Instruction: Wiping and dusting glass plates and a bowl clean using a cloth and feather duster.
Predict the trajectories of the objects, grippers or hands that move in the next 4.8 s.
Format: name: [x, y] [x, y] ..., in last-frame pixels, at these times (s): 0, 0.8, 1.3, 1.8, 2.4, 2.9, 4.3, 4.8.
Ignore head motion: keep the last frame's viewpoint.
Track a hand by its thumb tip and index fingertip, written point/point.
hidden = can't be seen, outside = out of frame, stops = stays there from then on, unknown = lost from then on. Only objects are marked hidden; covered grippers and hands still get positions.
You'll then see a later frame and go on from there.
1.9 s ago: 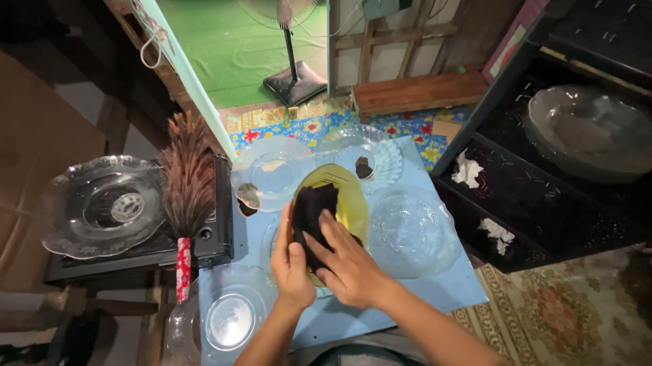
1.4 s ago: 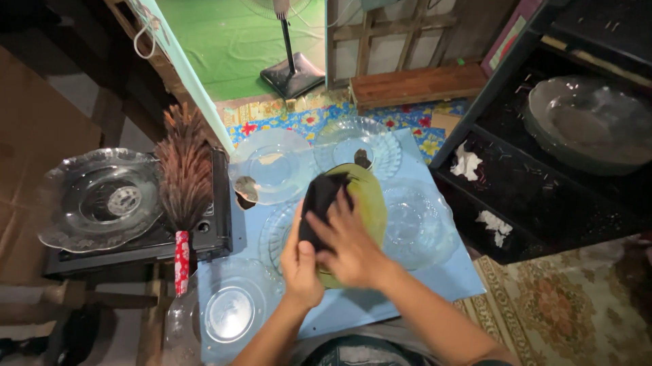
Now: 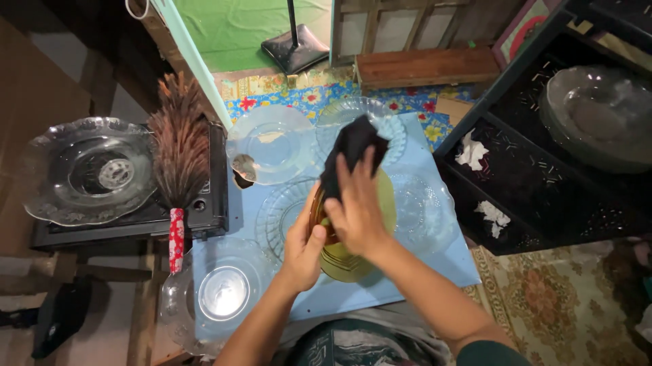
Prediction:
amber glass plate: [354, 222] [336, 203] [336, 206] [339, 207] [354, 218] [358, 230] [358, 244] [360, 221]
black cloth: [352, 158] [336, 185] [326, 194] [323, 190] [328, 198] [331, 207] [351, 221] [358, 199]
left hand: [320, 225]/[322, 191] [298, 226]/[290, 185] [299, 228]/[293, 187] [298, 228]/[293, 186] [313, 240]/[307, 200] [316, 251]/[311, 209] [331, 270]/[315, 219] [333, 241]/[319, 200]
right hand: [328, 206]/[339, 163] [329, 224]/[335, 184] [321, 239]/[329, 188] [323, 232]/[319, 197] [322, 250]/[321, 205] [333, 253]/[327, 215] [341, 275]/[347, 218] [348, 247]/[355, 202]

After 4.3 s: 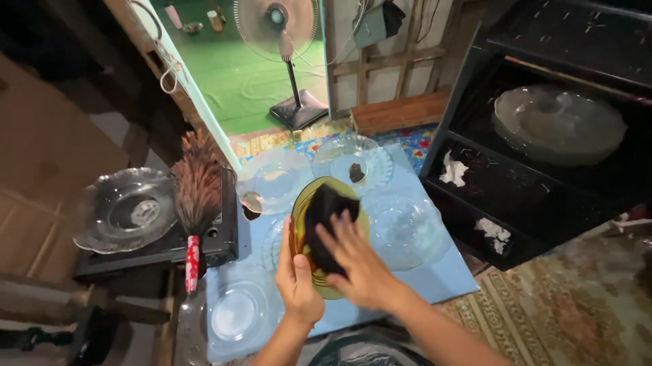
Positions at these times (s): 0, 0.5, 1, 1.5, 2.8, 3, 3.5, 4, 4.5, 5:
amber glass plate: [329, 237] [334, 221] [311, 212] [318, 256] [351, 232] [340, 246] [339, 224] [367, 230] [366, 228] [348, 225]
black cloth: [330, 226] [337, 208] [313, 215] [364, 270] [369, 218] [348, 228] [386, 243] [407, 246] [406, 241] [383, 237]
left hand: [303, 256]/[295, 220] [310, 237]/[300, 207] [282, 225]/[275, 197] [268, 268]/[261, 211] [320, 266]/[340, 263] [325, 266]/[344, 261] [356, 290]/[355, 246] [195, 257]/[244, 269] [196, 245]/[246, 209] [182, 254]/[233, 214]
right hand: [325, 276]/[326, 223] [332, 253]/[334, 210] [314, 275]/[313, 213] [378, 275]/[373, 267] [360, 239]/[368, 206] [337, 267]/[347, 225] [387, 243]/[363, 228] [407, 245]/[392, 233] [395, 245]/[377, 234] [376, 239]/[362, 207]

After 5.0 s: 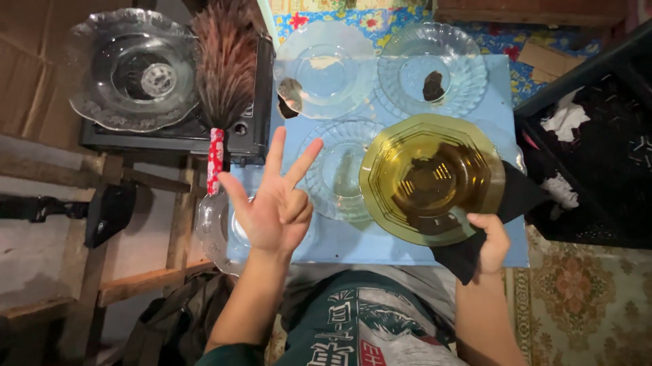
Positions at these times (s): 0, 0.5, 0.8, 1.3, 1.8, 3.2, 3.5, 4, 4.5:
amber glass plate: [432, 180] [431, 181] [438, 181] [426, 184] [412, 186] [394, 194] [401, 194] [400, 194] [390, 186]
black cloth: [479, 211] [476, 214] [483, 216] [473, 218] [456, 214] [455, 197] [480, 196] [414, 170] [387, 174]
left hand: [214, 174]/[281, 127] [187, 207]/[262, 136] [201, 190]/[261, 123] [224, 179]/[272, 123] [238, 171]/[279, 131] [325, 183]/[353, 148] [353, 194]/[373, 152] [369, 212]/[369, 158] [355, 207]/[351, 153]
right hand: [471, 216]/[456, 157] [470, 215]/[459, 160] [477, 216]/[466, 159] [473, 220]/[455, 181] [459, 219]/[444, 196] [455, 203]/[449, 179] [449, 199]/[488, 171] [385, 201]/[409, 156] [376, 213]/[381, 170]

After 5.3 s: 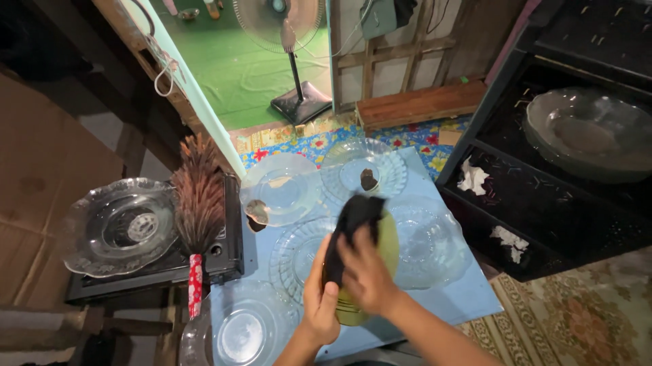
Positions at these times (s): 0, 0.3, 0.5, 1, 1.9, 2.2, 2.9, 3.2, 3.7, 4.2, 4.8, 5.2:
amber glass plate: [361, 264] [333, 243] [361, 254] [369, 262] [354, 260] [334, 247] [359, 263] [351, 253] [355, 253] [358, 259] [346, 260] [326, 248]
black cloth: [354, 234] [357, 225] [342, 241] [364, 223] [362, 206] [330, 247] [359, 215] [343, 243] [350, 235] [353, 238] [357, 216] [351, 268]
left hand: [332, 280]/[328, 238] [309, 267]/[303, 224] [324, 273]/[316, 231] [340, 276]/[335, 232] [332, 276]/[325, 230] [304, 271]/[297, 227] [331, 272]/[328, 231] [327, 272]/[318, 229] [329, 273]/[323, 228] [329, 276]/[326, 231] [319, 273]/[318, 229] [269, 248]/[283, 217]
right hand: [348, 264]/[349, 230] [342, 263]/[340, 224] [338, 281]/[331, 245] [348, 261]/[345, 230] [349, 248]/[343, 221] [342, 273]/[327, 253] [349, 253]/[352, 227] [338, 281]/[341, 240] [347, 269]/[348, 232] [344, 282]/[348, 245] [343, 260]/[341, 222] [366, 287]/[346, 275]

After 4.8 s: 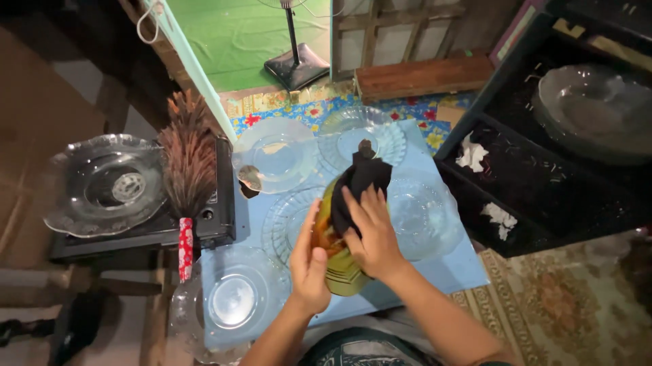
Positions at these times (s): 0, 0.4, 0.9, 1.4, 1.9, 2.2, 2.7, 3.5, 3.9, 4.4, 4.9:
amber glass plate: [348, 236] [328, 224] [368, 267] [346, 245] [361, 236] [361, 233] [328, 218] [367, 238] [360, 237] [372, 236] [384, 244]
black cloth: [360, 193] [351, 245] [435, 209] [364, 217] [376, 210] [373, 206] [366, 224] [391, 219] [381, 216] [395, 231] [402, 223]
left hand: [322, 247]/[320, 204] [269, 220]/[284, 189] [335, 313]/[339, 293] [317, 258]/[345, 248] [332, 268]/[365, 256] [338, 259]/[359, 251] [282, 245]/[322, 226] [345, 275]/[358, 269] [349, 278]/[363, 263] [348, 276]/[366, 268] [389, 301]/[390, 267]
right hand: [343, 237]/[344, 197] [365, 265]/[346, 252] [411, 246]/[416, 212] [359, 255]/[358, 209] [364, 238]/[366, 197] [368, 231]/[368, 189] [356, 254]/[362, 213] [379, 224]/[381, 198] [355, 245]/[356, 214] [379, 234]/[386, 211] [414, 266]/[400, 224]

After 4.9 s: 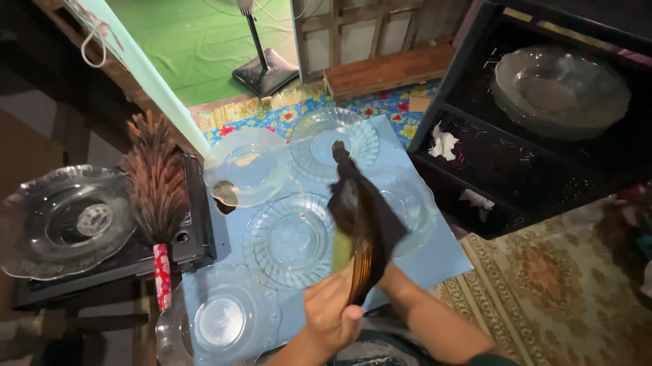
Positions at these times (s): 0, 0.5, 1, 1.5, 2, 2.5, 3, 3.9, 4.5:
amber glass plate: [354, 246] [325, 228] [317, 231] [339, 240] [307, 231] [331, 234] [313, 237] [327, 242] [326, 243]
black cloth: [371, 222] [376, 238] [364, 229] [323, 232] [327, 223] [329, 203] [316, 230] [321, 231] [329, 242]
left hand: [363, 304]/[363, 267] [338, 282]/[313, 238] [285, 255]/[282, 216] [306, 249]/[301, 218] [273, 253]/[272, 218] [293, 248]/[294, 217] [256, 245]/[278, 216] [330, 251]/[324, 245] [367, 280]/[358, 234]
right hand: [387, 263]/[369, 223] [377, 238]/[361, 219] [335, 262]/[346, 216] [311, 260]/[300, 219] [316, 255]/[299, 218] [310, 240]/[308, 193] [357, 214]/[361, 187] [371, 216]/[352, 212] [375, 220]/[354, 216]

